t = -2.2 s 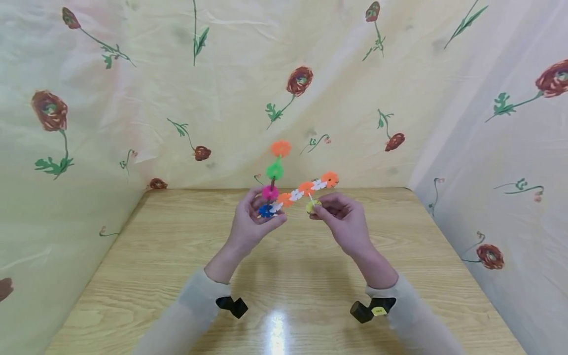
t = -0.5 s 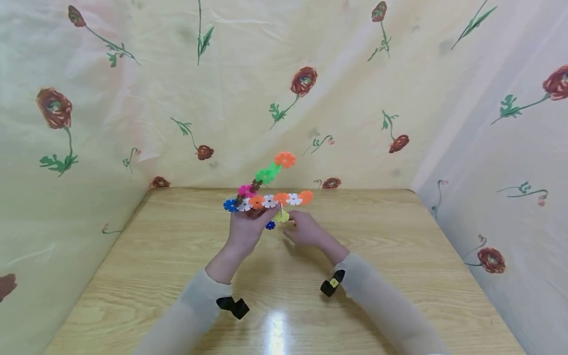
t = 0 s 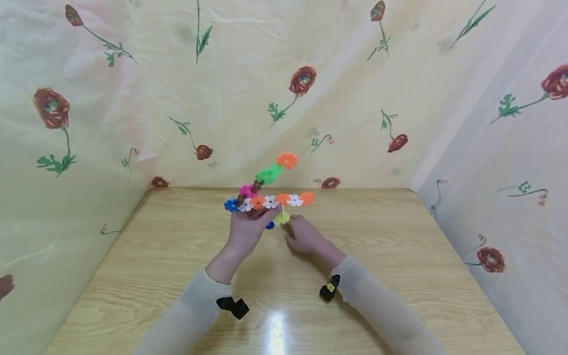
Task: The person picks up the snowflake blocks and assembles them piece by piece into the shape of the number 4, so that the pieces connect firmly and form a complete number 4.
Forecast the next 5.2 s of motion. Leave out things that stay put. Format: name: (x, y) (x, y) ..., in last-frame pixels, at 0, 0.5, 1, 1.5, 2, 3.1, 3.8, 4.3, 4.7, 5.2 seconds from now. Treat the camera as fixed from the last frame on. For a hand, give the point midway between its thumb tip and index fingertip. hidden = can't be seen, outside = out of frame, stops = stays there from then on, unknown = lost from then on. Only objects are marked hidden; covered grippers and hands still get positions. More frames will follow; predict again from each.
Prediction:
multicolored snowflake block assembly: (267, 197) (272, 198) (271, 199) (273, 201) (276, 200) (284, 201) (286, 202) stops
white snowflake block: hidden (291, 233) (295, 235) (304, 227) (314, 195) (300, 208) (299, 209) stops
left hand: (284, 200) (289, 201) (289, 203) (287, 204) (292, 209) (296, 213) (296, 215) stops
right hand: (294, 230) (302, 234) (305, 236) (314, 224) (326, 195) (314, 206) (313, 210) (314, 208) (313, 210) (313, 214)

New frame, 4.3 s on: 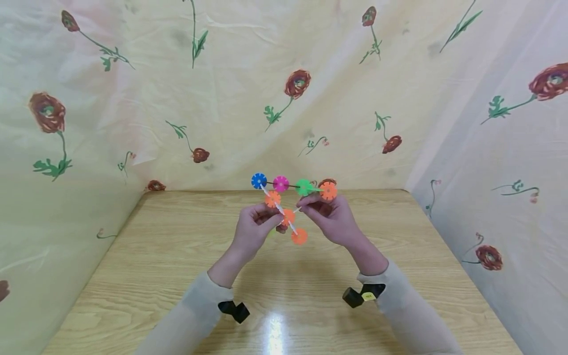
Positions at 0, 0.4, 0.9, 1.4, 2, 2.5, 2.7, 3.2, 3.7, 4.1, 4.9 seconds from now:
multicolored snowflake block assembly: (283, 203) (284, 203) (284, 204) (285, 205) (284, 206) (276, 208) (275, 209) (266, 210) (267, 210) stops
white snowflake block: (296, 210) (297, 211) (296, 213) (296, 214) (298, 212) (295, 206) (293, 207) (284, 207) (285, 209) (287, 212) (290, 211)
right hand: (310, 208) (309, 211) (309, 215) (308, 218) (310, 210) (304, 205) (303, 204) (307, 194) (293, 214) (282, 220) (270, 231)

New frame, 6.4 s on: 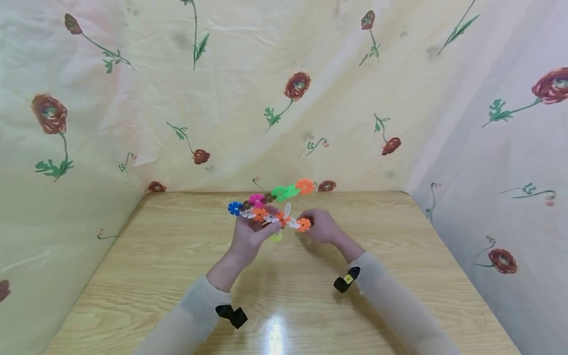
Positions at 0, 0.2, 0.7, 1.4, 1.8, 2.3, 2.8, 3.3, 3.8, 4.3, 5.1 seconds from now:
multicolored snowflake block assembly: (269, 210) (269, 210) (268, 207) (270, 207) (271, 207) (274, 208) (275, 209) (272, 204) (284, 214) (284, 228) (284, 243)
white snowflake block: (288, 209) (287, 209) (284, 207) (285, 209) (286, 212) (286, 214) (287, 214) (286, 201) (294, 207) (293, 225) (292, 241)
dark blue snowflake block: (298, 217) (304, 210) (300, 198) (293, 202) (291, 203) (291, 206) (291, 205) (289, 190) (293, 198) (291, 218) (292, 235)
left hand: (285, 214) (285, 214) (286, 213) (288, 215) (289, 215) (289, 218) (290, 217) (280, 200) (275, 218) (277, 229) (278, 244)
right hand: (310, 227) (313, 211) (312, 195) (305, 198) (303, 202) (303, 207) (302, 207) (303, 218) (315, 219) (312, 233) (311, 248)

